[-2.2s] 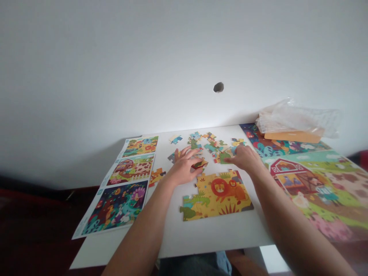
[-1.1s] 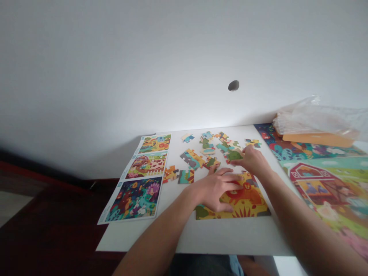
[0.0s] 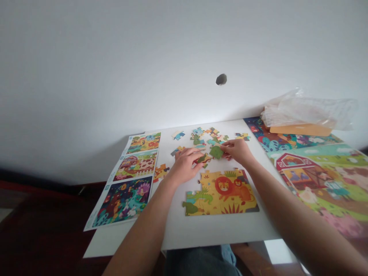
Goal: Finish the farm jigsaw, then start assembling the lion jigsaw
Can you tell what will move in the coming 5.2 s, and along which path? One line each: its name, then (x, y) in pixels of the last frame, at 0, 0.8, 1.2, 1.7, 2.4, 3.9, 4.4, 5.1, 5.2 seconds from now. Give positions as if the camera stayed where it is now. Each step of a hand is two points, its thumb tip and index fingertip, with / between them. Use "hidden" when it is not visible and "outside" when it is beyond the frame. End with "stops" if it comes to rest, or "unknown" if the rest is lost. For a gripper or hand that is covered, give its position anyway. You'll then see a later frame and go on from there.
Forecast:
green jigsaw piece: (217, 152) (210, 150) (210, 151) (210, 151) (209, 153) (203, 164) stops
left hand: (202, 163)/(204, 157) (195, 162)/(207, 157) (194, 162)/(207, 157) (193, 162)/(206, 157) (198, 161)/(206, 158) (199, 159)/(202, 154) (196, 158)/(196, 150) (206, 169)/(210, 159) (210, 171)/(214, 162)
right hand: (220, 147)/(221, 148) (218, 151)/(216, 145) (232, 138)/(228, 136) (224, 146)/(221, 142) (215, 150)/(214, 148) (217, 150)/(217, 143) (216, 141)/(217, 141) (210, 125)/(214, 130) (213, 129)/(219, 136)

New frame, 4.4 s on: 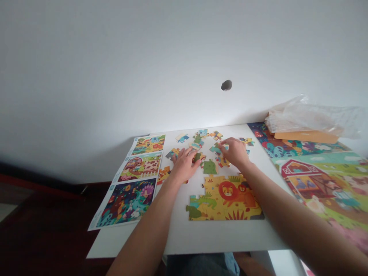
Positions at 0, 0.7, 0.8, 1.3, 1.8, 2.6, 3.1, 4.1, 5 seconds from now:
orange and brown jigsaw piece: (216, 136) (213, 131) (216, 135) (223, 149) (219, 153) (213, 158) (214, 157) (219, 157) (218, 158)
left hand: (200, 160)/(199, 153) (210, 172)/(214, 163) (213, 174)/(218, 166) (218, 177)/(222, 170) (215, 172)/(216, 163) (206, 157)/(209, 155) (203, 158)/(208, 156) (204, 162)/(199, 152) (201, 157)/(202, 153)
right hand: (220, 144)/(221, 145) (214, 128)/(218, 134) (218, 133)/(223, 139) (227, 151)/(231, 150) (223, 152)/(226, 151) (217, 160)/(218, 167) (221, 155)/(220, 164) (226, 156)/(224, 155) (225, 157)/(223, 158)

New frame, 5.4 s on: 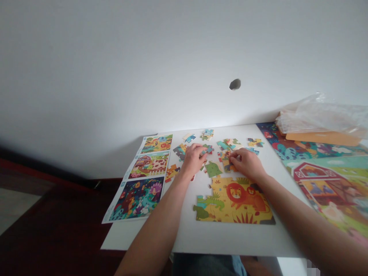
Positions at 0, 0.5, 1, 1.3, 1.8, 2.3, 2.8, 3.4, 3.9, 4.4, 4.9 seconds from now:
green jigsaw piece: (213, 169) (213, 169) (213, 169) (213, 169) (213, 169) (213, 169) (214, 169) hidden hidden (206, 163) (206, 163)
left hand: (203, 153)/(206, 149) (193, 148)/(190, 149) (176, 151)/(178, 148) (180, 152)/(179, 152) (188, 152)/(188, 151) (205, 158)/(207, 154) (219, 173)/(224, 167) (212, 166)/(220, 162) (211, 164)/(218, 160) (185, 150)/(170, 147) (187, 151)/(174, 149)
right hand: (233, 158)/(231, 160) (233, 158)/(231, 159) (233, 158)/(231, 159) (233, 158)/(231, 159) (233, 159)/(230, 159) (236, 158)/(230, 155) (239, 154)/(236, 148) (261, 148)/(256, 140) (248, 154)/(254, 152) (255, 151)/(260, 146) (254, 147)/(255, 144)

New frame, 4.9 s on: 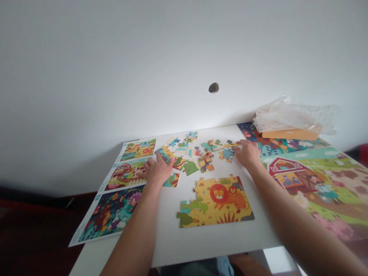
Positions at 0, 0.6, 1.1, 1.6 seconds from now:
yellow and dark blue jigsaw piece: (233, 145) (232, 145) (209, 162) (202, 162)
left hand: (171, 156)/(158, 155) (171, 158)/(158, 156) (200, 167)/(198, 151) (198, 164)/(198, 153)
right hand: (236, 148)/(237, 144) (235, 144)/(235, 143) (216, 159)/(217, 154) (215, 155)/(217, 159)

